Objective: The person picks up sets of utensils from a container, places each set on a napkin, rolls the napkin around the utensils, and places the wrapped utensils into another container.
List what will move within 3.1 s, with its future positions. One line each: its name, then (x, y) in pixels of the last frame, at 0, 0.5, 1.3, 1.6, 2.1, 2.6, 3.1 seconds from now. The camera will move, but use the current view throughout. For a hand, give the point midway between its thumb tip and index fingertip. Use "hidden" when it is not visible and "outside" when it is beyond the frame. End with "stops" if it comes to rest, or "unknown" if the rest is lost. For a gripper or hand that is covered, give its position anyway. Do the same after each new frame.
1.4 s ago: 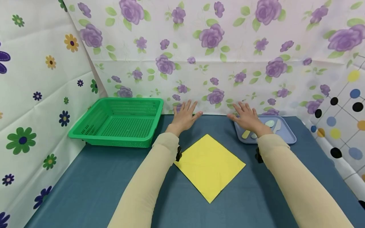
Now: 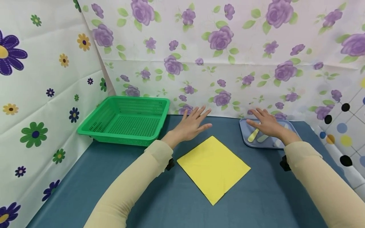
left hand: (208, 117) (205, 126) (203, 143) (204, 150) (203, 156) (201, 159) (199, 162)
right hand: (245, 116) (252, 117) (260, 117) (264, 119) (268, 121) (273, 121) (277, 121)

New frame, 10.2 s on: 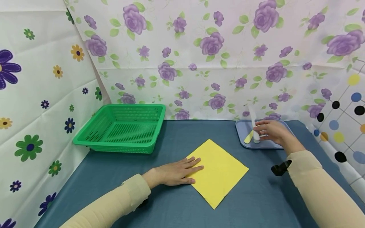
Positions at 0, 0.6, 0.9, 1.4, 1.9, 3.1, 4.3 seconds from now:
pale grey plastic knife: (254, 124) (252, 124) (249, 124) (244, 126) (235, 129) (217, 140) (207, 151)
right hand: (249, 125) (247, 126) (244, 126) (241, 127) (231, 130) (215, 141) (204, 153)

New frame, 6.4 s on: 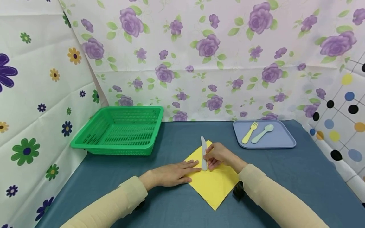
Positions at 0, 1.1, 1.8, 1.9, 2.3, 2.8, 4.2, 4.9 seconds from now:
right hand: (202, 153) (226, 136) (246, 127) (248, 127) (253, 126) (254, 125) (249, 126) (245, 129)

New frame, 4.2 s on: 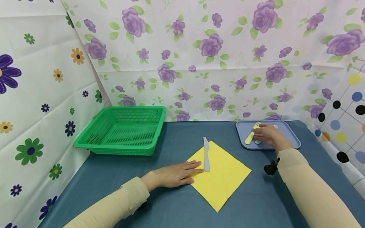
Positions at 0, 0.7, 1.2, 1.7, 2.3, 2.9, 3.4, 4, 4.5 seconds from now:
yellow plastic fork: (253, 133) (251, 133) (250, 133) (249, 133) (247, 130) (239, 131) (232, 135) (224, 140) (217, 146)
right hand: (253, 126) (248, 130) (247, 130) (246, 131) (243, 129) (235, 130) (228, 133) (221, 138) (214, 143)

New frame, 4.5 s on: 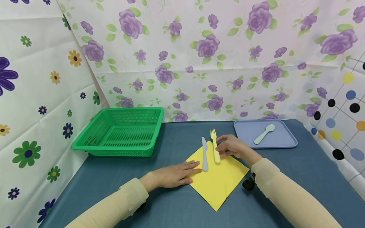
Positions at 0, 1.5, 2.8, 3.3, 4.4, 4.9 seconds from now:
yellow plastic fork: (215, 146) (211, 154) stops
right hand: (212, 143) (207, 152) (208, 152) (211, 149) (238, 132) (252, 129)

